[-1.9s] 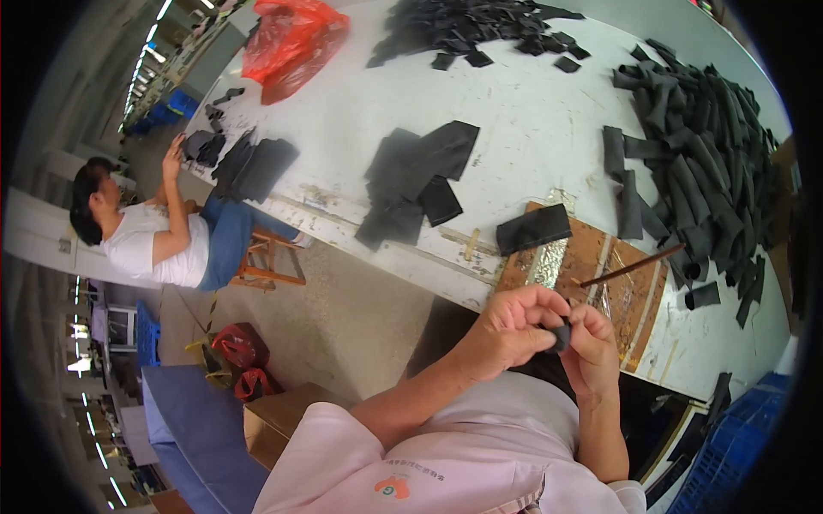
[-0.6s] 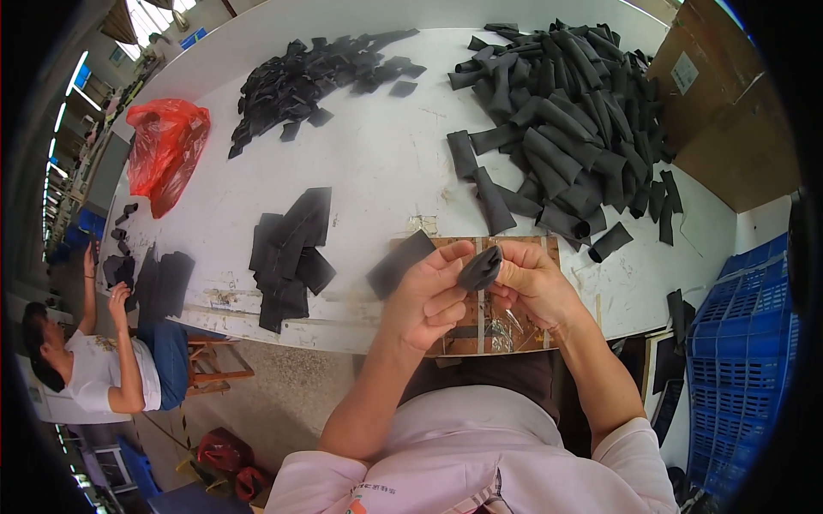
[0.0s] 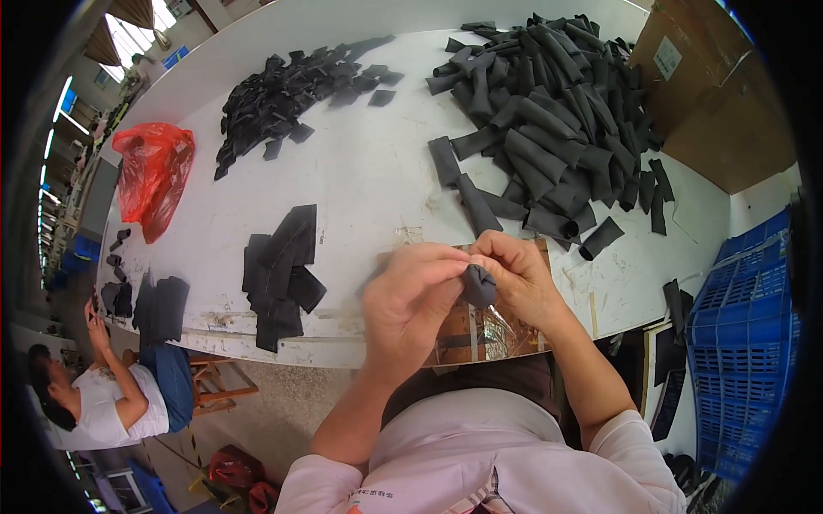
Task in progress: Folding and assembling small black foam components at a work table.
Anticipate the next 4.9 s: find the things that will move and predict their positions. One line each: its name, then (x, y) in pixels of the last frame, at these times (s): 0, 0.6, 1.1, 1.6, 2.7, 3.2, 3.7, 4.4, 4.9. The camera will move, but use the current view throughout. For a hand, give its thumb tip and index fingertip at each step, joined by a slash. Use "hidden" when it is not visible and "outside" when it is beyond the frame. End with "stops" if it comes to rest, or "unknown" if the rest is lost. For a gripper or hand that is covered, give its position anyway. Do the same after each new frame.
black fabric sleeve: (478, 285) (469, 272) (473, 283) (445, 282) hidden hidden hidden hidden hidden
black fabric sleeve: (379, 267) (379, 267) hidden hidden (452, 319) (443, 337) (441, 339) (438, 314) (413, 325)
left hand: (456, 281)/(461, 265) (484, 280)/(482, 266) (457, 279)/(466, 265) (401, 270)/(425, 262) (420, 317)/(415, 305) (419, 332)/(426, 337) (419, 347)/(422, 340) (421, 350)/(417, 348) (428, 351)/(424, 350)
right hand: (471, 266)/(470, 276) (462, 306)/(478, 291) (460, 306)/(473, 289) (451, 313)/(474, 301) (439, 340)/(449, 332) (466, 344)/(467, 341) (464, 345)/(467, 340) (434, 387)/(441, 347) (437, 355)/(440, 343)

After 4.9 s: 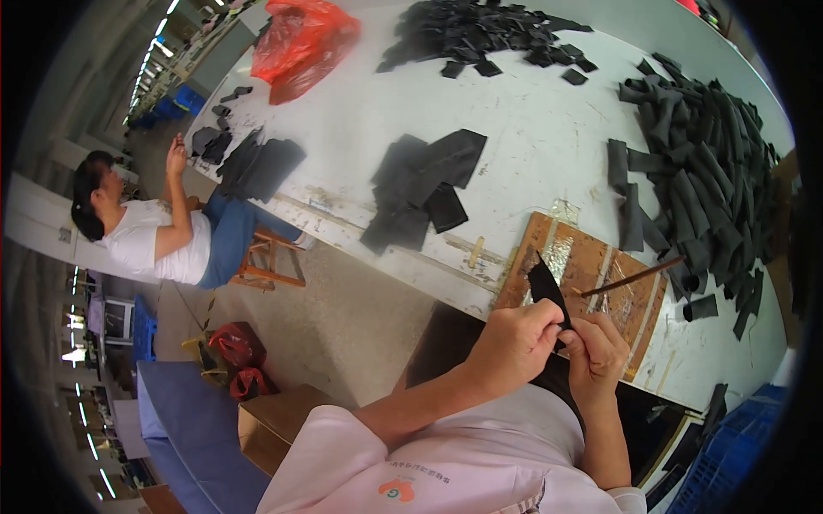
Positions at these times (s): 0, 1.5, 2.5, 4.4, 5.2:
black fabric sleeve: (549, 293) (569, 306) (666, 288) (619, 277) (632, 282)
left hand: (557, 324)/(556, 320) (559, 310)/(564, 290) (653, 236)/(684, 234) (619, 275)/(613, 271) (650, 287)/(654, 274)
right hand: (561, 332)/(569, 322) (584, 309)/(576, 310) (699, 263)/(684, 287) (605, 300)/(626, 293) (610, 295)/(613, 283)

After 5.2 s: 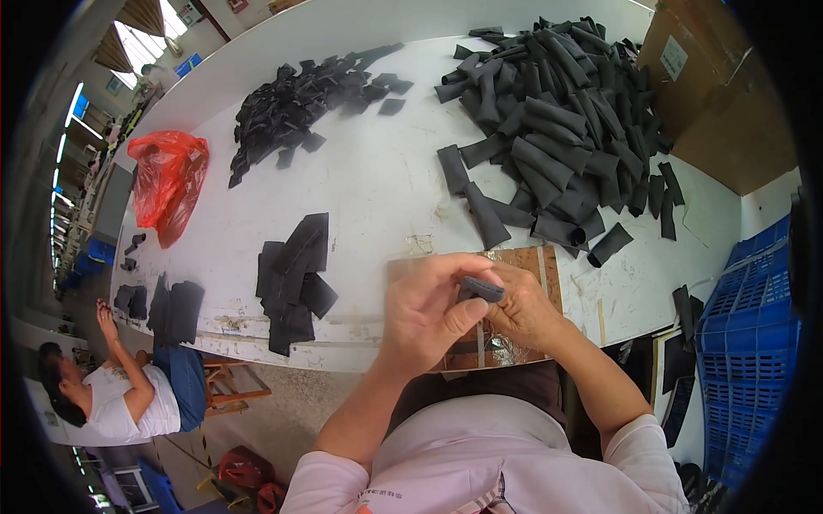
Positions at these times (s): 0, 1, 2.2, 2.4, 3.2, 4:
black fabric sleeve: (480, 289) (589, 93) hidden hidden hidden hidden
black fabric sleeve: (306, 243) (306, 243) (440, 328) (439, 331) (417, 319) (417, 319)
left hand: (485, 294)/(484, 280) (370, 247)/(359, 237) (375, 358)/(385, 339) (387, 367)/(391, 346) (400, 350)/(397, 348) (417, 350)/(413, 329)
right hand: (475, 304)/(473, 292) (578, 154)/(530, 189) (424, 333)/(421, 325) (422, 336)/(421, 329) (431, 336)/(443, 327) (427, 338)/(432, 338)

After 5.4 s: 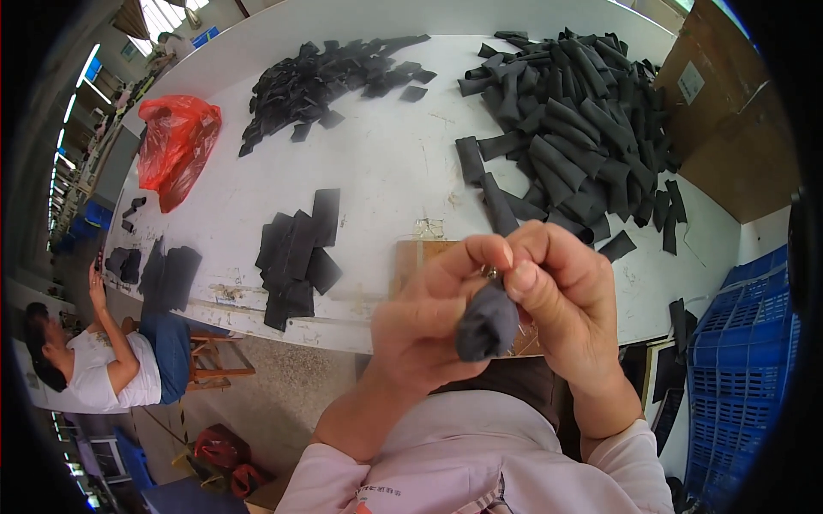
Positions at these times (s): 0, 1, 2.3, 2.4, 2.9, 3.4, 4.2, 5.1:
black fabric sleeve: (487, 321) (465, 275) (496, 264) (500, 270) (466, 271) hidden hidden hidden
black fabric sleeve: (325, 217) (325, 217) (325, 217) (325, 217) (325, 217) (327, 201) (446, 329) (478, 322)
left hand: (456, 301)/(494, 259) (446, 262)/(474, 224) (509, 276)/(507, 264) (510, 272)/(506, 254) (432, 256)/(445, 252) (336, 201)/(320, 194) (442, 345)/(434, 300) (448, 334)/(455, 334)
right hand: (511, 264)/(507, 284) (480, 246)/(483, 271) (477, 291)/(479, 277) (478, 293)/(481, 280) (470, 302)/(494, 294) (612, 130)/(570, 144) (454, 341)/(461, 326) (492, 339)/(490, 325)

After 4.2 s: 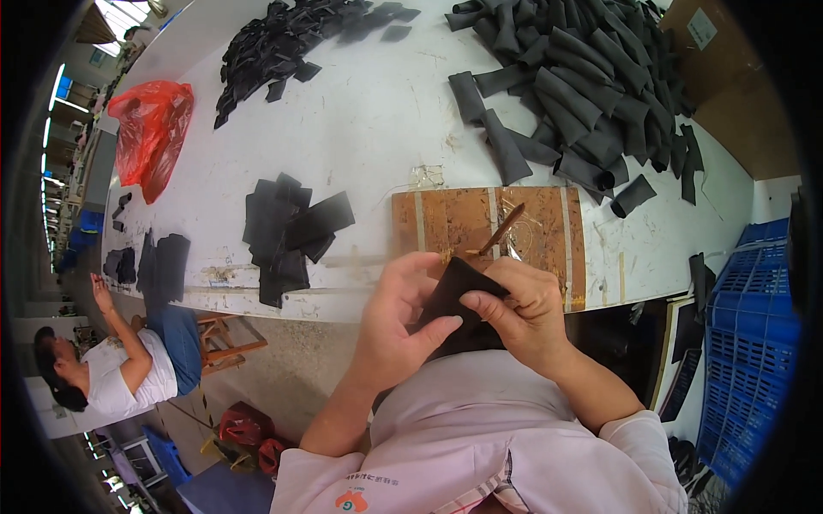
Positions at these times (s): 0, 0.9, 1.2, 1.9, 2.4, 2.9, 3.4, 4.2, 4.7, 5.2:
black fabric sleeve: (454, 296) (489, 291) (470, 275) (450, 312) (447, 314) (454, 316) (513, 330) (525, 249) (509, 237) (495, 222)
left hand: (451, 315)/(439, 263) (457, 303)/(465, 301) (451, 305)/(453, 301) (435, 317)/(431, 291) (440, 324)/(431, 293) (464, 308)/(456, 287) (459, 258)/(501, 187) (498, 244)/(484, 195) (485, 230)/(478, 193) (456, 230)/(463, 210)
right hand: (465, 310)/(471, 292) (507, 302)/(505, 288) (466, 336)/(482, 301) (454, 302)/(456, 305) (468, 307)/(468, 319) (472, 308)/(480, 305) (533, 218)/(532, 240) (508, 212)/(508, 237) (499, 213)/(498, 233) (493, 256)/(510, 239)

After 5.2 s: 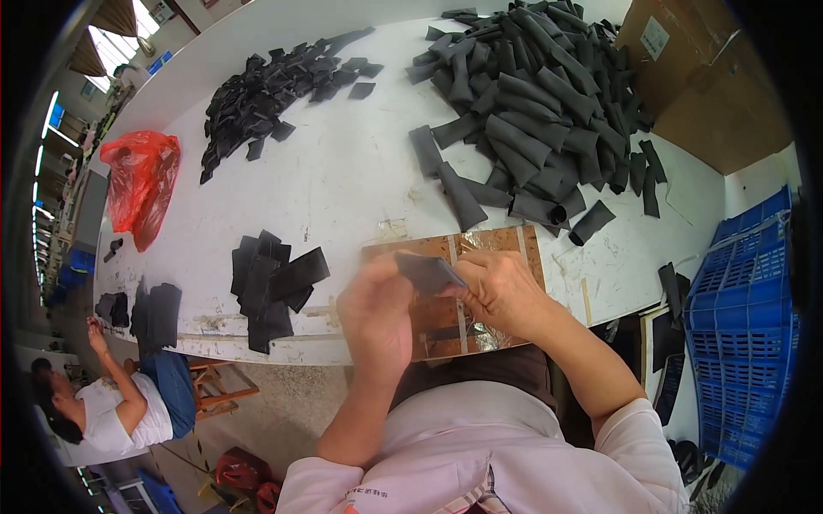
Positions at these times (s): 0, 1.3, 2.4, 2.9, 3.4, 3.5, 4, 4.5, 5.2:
black fabric sleeve: (430, 272) (463, 202) hidden hidden hidden hidden hidden hidden hidden
black fabric sleeve: (298, 275) (298, 275) (403, 316) (412, 314) (428, 311) (431, 311) (426, 321) (419, 306) (428, 298)
left hand: (400, 281)/(406, 263) (387, 259)/(391, 250) (366, 323)/(365, 304) (387, 328)/(392, 309) (388, 327)/(383, 313) (388, 333)/(382, 317) (393, 338)/(398, 330) (408, 338)/(406, 332) (416, 332)/(407, 320)
right hand: (448, 298)/(462, 282) (482, 252)/(479, 267) (405, 341)/(409, 315) (404, 350)/(405, 325) (423, 329)/(431, 322) (427, 327)/(435, 322) (445, 338)/(441, 328) (413, 370)/(427, 341) (436, 329)/(437, 327)

